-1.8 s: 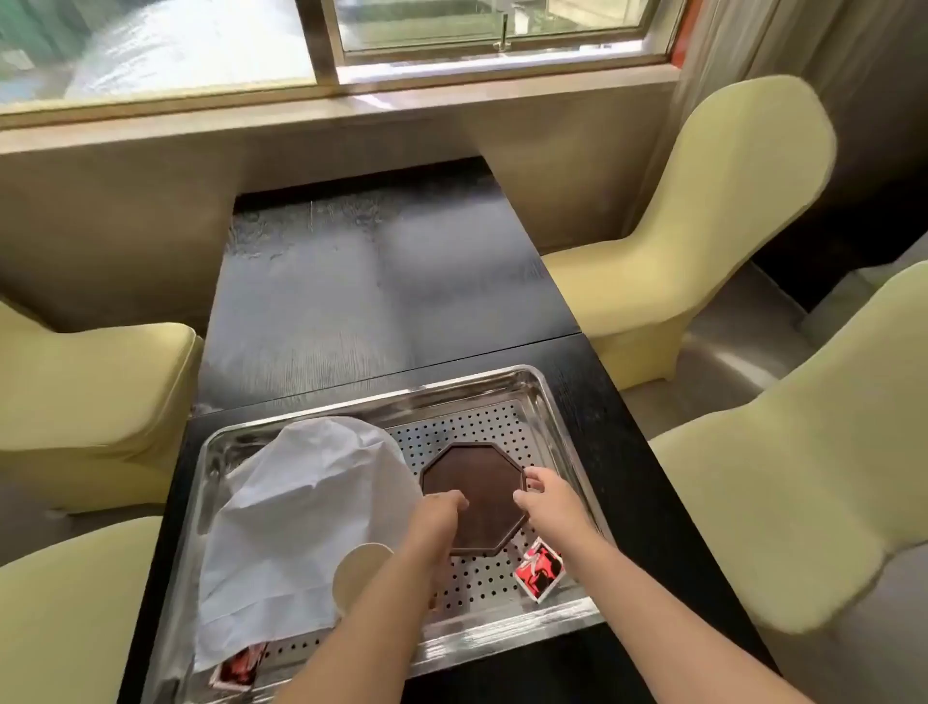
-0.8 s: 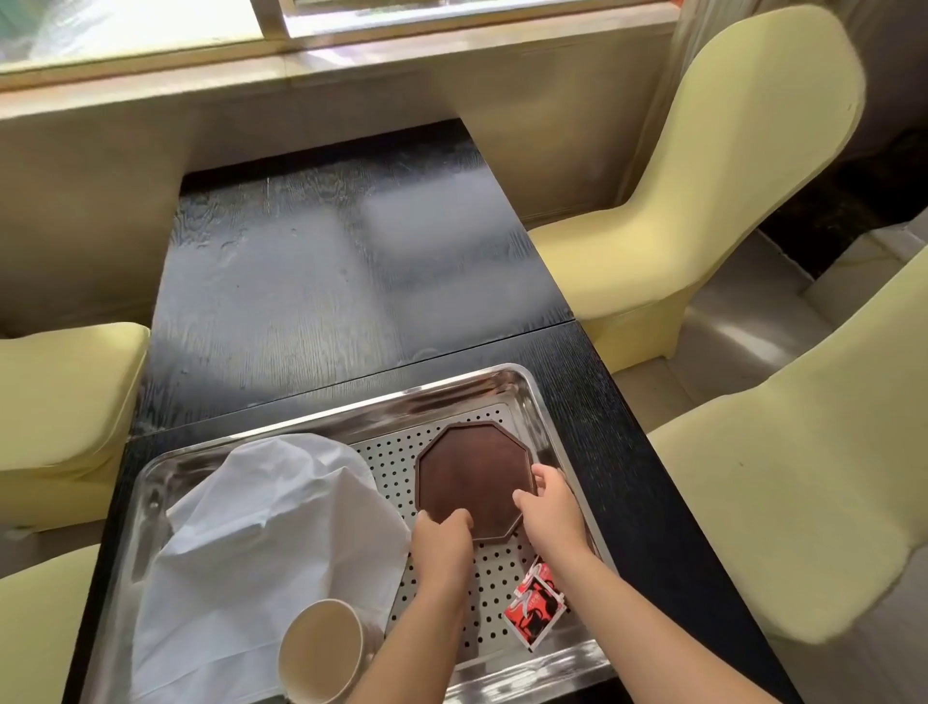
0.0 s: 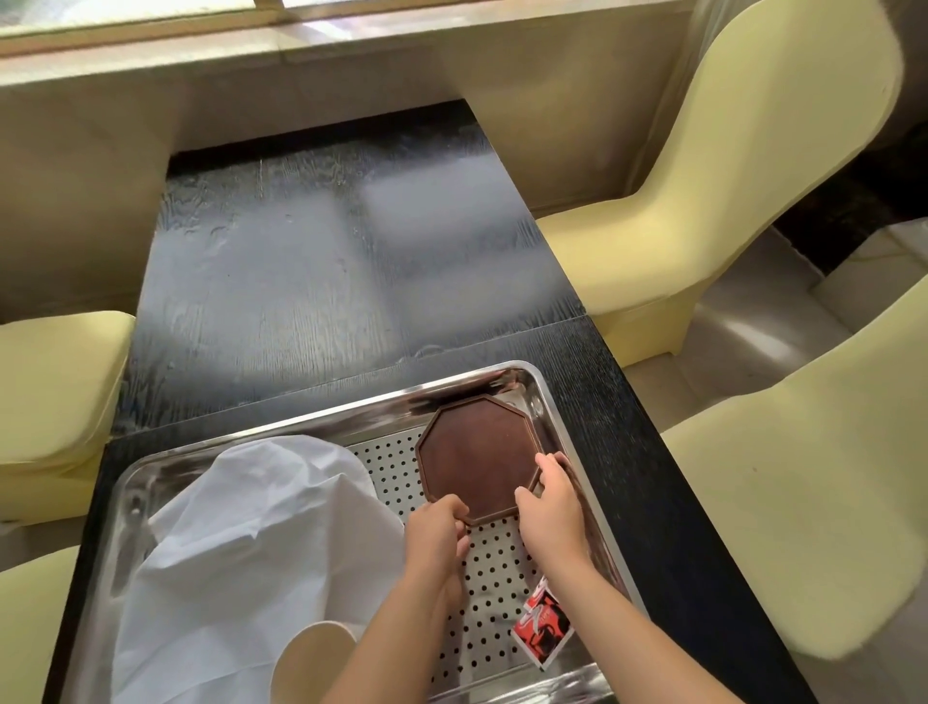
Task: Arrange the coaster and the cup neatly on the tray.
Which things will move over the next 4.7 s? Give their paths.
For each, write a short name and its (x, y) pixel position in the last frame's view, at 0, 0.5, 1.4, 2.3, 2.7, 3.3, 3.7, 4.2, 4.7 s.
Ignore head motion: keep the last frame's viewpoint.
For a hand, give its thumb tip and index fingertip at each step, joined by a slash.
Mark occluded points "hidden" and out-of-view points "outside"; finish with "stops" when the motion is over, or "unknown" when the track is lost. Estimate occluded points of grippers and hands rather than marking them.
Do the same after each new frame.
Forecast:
beige cup with brown handle: (316, 665) (316, 665) (316, 665) (316, 665) (333, 666) (370, 631) (457, 517) (472, 444) (465, 447)
left hand: (468, 517)/(460, 511) (464, 521)/(452, 507) (452, 530)/(450, 496) (380, 598)/(358, 534) outside/(258, 686) outside outside outside outside
right hand: (523, 486)/(537, 448) (527, 481)/(542, 447) (516, 497)/(530, 460) (448, 622)/(445, 582) outside/(403, 672) outside (480, 587)/(479, 608) (483, 486)/(481, 506) (474, 504)/(477, 495)

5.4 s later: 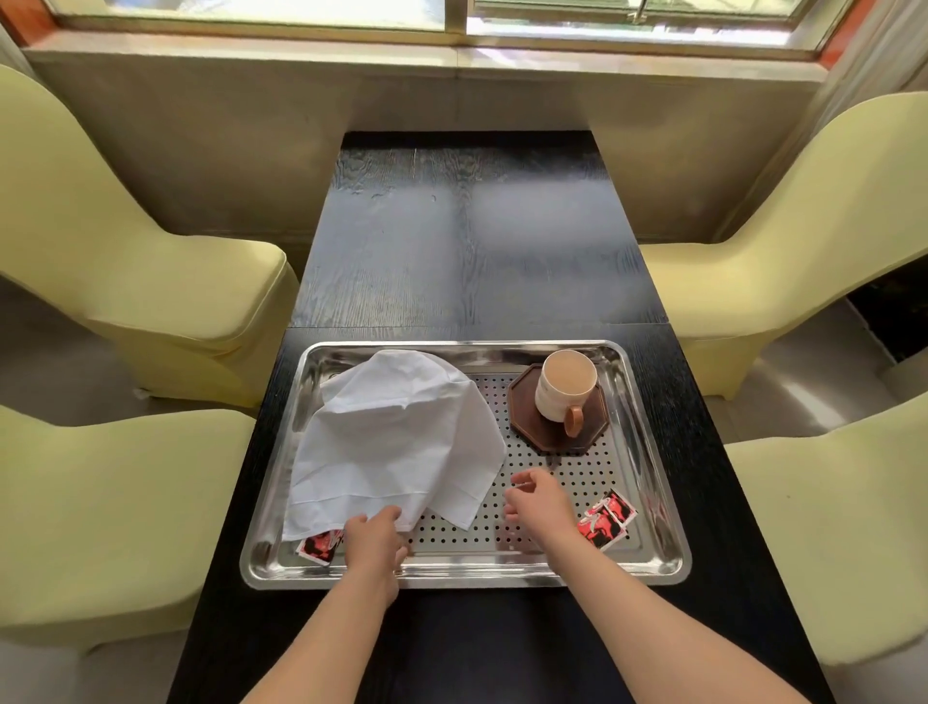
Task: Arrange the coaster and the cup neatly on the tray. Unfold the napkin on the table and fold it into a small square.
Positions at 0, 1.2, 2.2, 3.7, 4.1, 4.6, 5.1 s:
white cloth napkin: (394, 440) (386, 457) (474, 596) outside (482, 699) outside outside
left hand: (400, 513)/(374, 515) (365, 467)/(381, 484) (362, 613)/(372, 595) outside outside outside outside
right hand: (512, 495)/(508, 482) (437, 419)/(433, 427) (618, 646)/(598, 656) outside (666, 672)/(658, 698) (660, 672)/(645, 689) outside

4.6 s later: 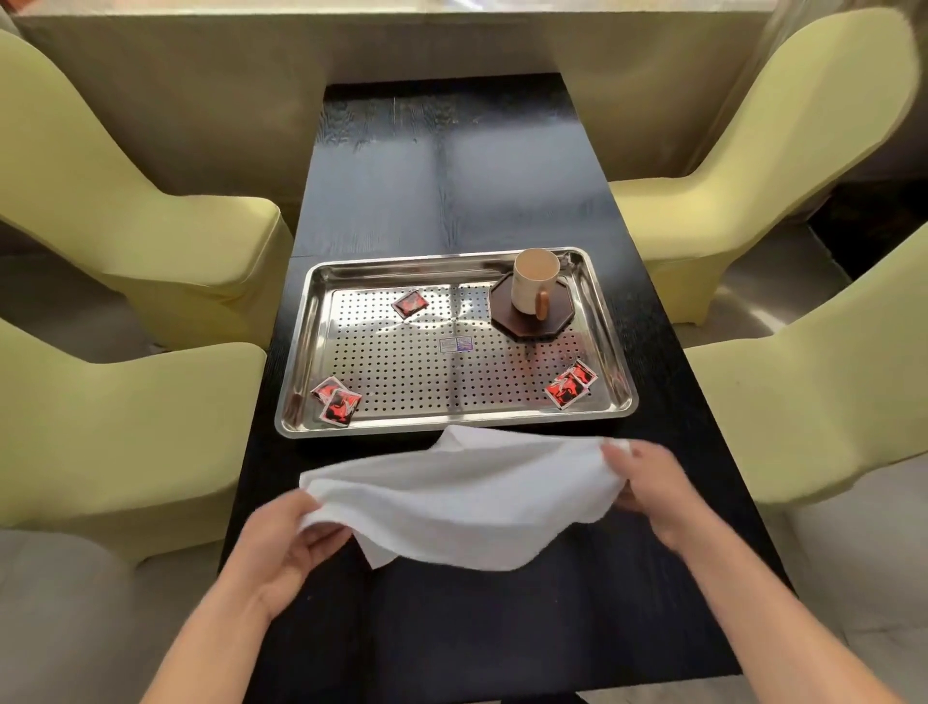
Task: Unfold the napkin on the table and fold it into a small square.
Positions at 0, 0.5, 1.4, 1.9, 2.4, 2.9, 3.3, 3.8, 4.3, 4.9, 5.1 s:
white cloth napkin: (464, 498) (496, 469) (492, 551) (493, 548) (489, 548) (488, 552) (489, 556) (490, 576) (483, 591) (484, 581) (479, 590)
left hand: (325, 507)/(341, 492) (285, 532)/(318, 503) (364, 571)/(354, 567) (369, 451)/(368, 481) (351, 452)/(341, 444) (341, 678)/(324, 663) outside/(337, 702) outside outside/(319, 700) outside outside
right hand: (601, 445)/(591, 460) (645, 434)/(637, 438) (611, 496)/(616, 483) (579, 416)/(585, 431) (590, 435)/(592, 433) (650, 584)/(664, 563) (640, 617)/(650, 572) (657, 669)/(662, 638) (671, 687)/(654, 674) outside outside

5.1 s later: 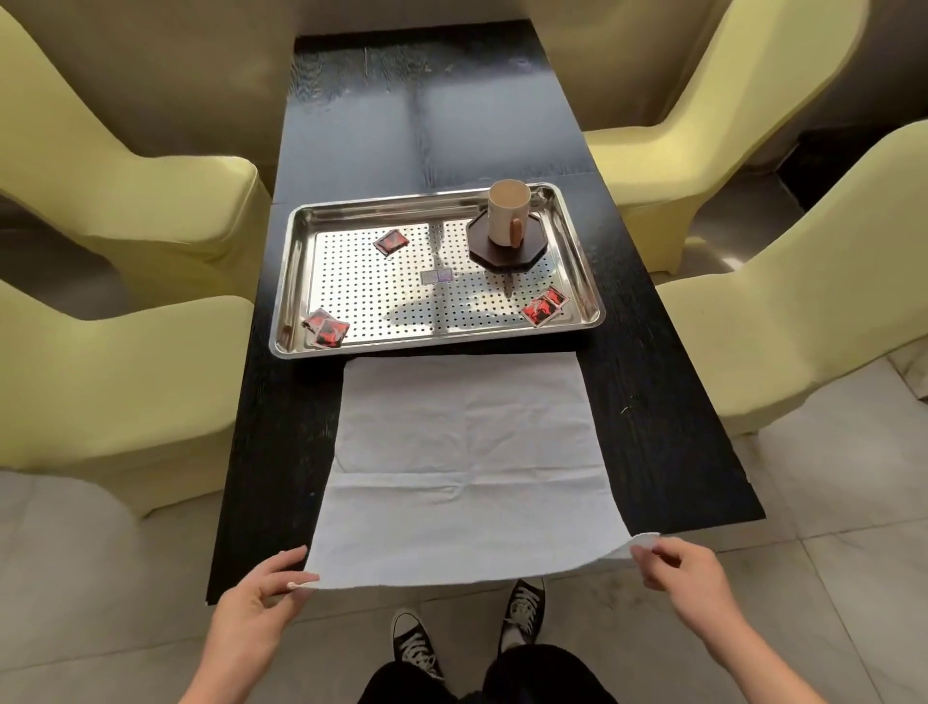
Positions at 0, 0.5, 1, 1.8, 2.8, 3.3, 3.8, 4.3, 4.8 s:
white cloth napkin: (464, 472) (477, 445) (470, 426) stops
left hand: (313, 588)/(323, 584) (331, 483)/(337, 481) (335, 409)/(336, 409) (346, 371)/(341, 375) (362, 391)/(339, 381) (348, 376)/(345, 381) (406, 393)/(387, 365) (368, 447)/(327, 440) (336, 467)/(333, 466)
right hand: (631, 551)/(641, 578) (626, 454)/(628, 472) (600, 399)/(598, 413) (573, 362)/(574, 371) (557, 385)/(562, 371) (565, 388)/(579, 373) (520, 398)/(530, 368) (483, 433)/(479, 402) (532, 440)/(529, 434)

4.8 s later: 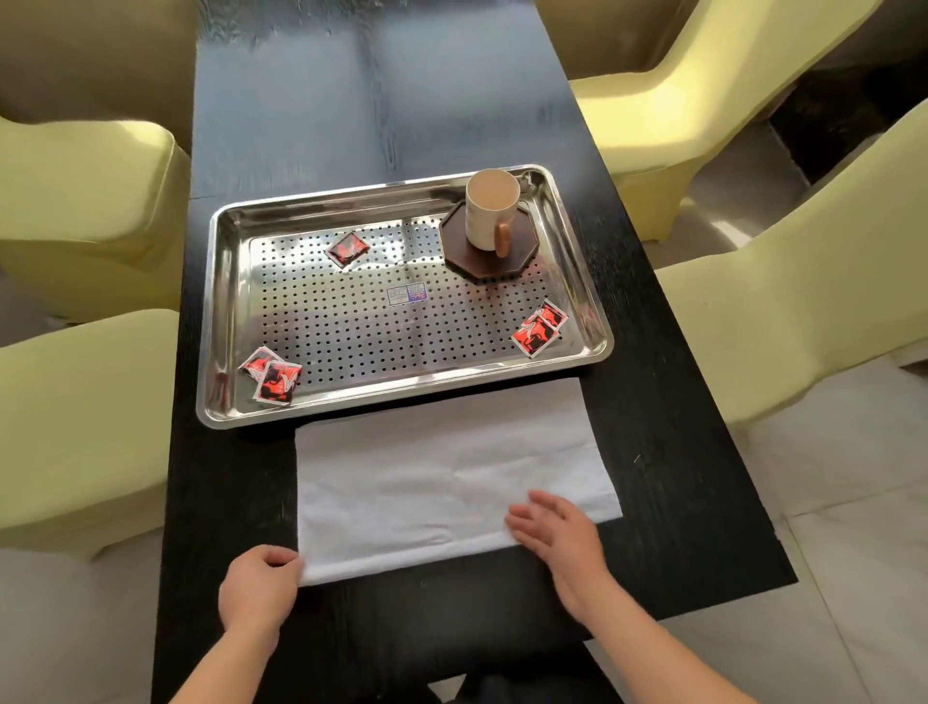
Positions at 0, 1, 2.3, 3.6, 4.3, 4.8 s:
white cloth napkin: (452, 479) (458, 474) (520, 470) (534, 462) stops
left hand: (298, 562)/(294, 560) (328, 540)/(328, 528) (560, 522)/(553, 523) (628, 507)/(622, 485) (480, 517)/(440, 505) (472, 532)/(468, 515)
right hand: (534, 512)/(530, 499) (526, 510)/(519, 496) (538, 418)/(540, 436) (590, 407)/(589, 409) (612, 458)/(607, 454) (605, 495)/(613, 481)

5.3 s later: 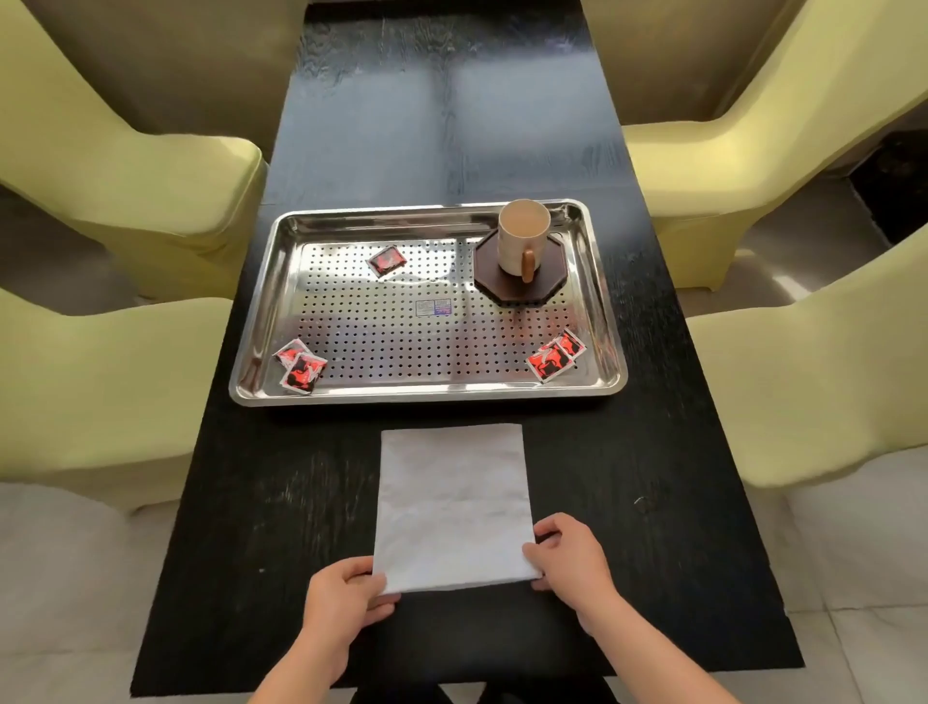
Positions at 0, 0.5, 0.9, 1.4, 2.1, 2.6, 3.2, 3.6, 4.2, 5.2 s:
white cloth napkin: (454, 507) (427, 524) (430, 524) (421, 549) (416, 519) (411, 514) stops
left hand: (379, 583)/(377, 563) (343, 603)/(336, 570) (335, 615)/(360, 586) (343, 633)/(353, 626) (342, 553)/(346, 539) (333, 535)/(338, 538) (331, 531)/(327, 522) (392, 572)/(378, 518) (383, 581)/(382, 525) (362, 537)/(356, 546)
right hand: (531, 548)/(534, 530) (507, 571)/(512, 522) (525, 601)/(502, 572) (508, 601)/(493, 592) (474, 482)/(478, 479) (466, 493)/(472, 469) (482, 481)/(491, 455) (419, 528)/(412, 505) (474, 524)/(464, 509) (412, 508)/(418, 488)

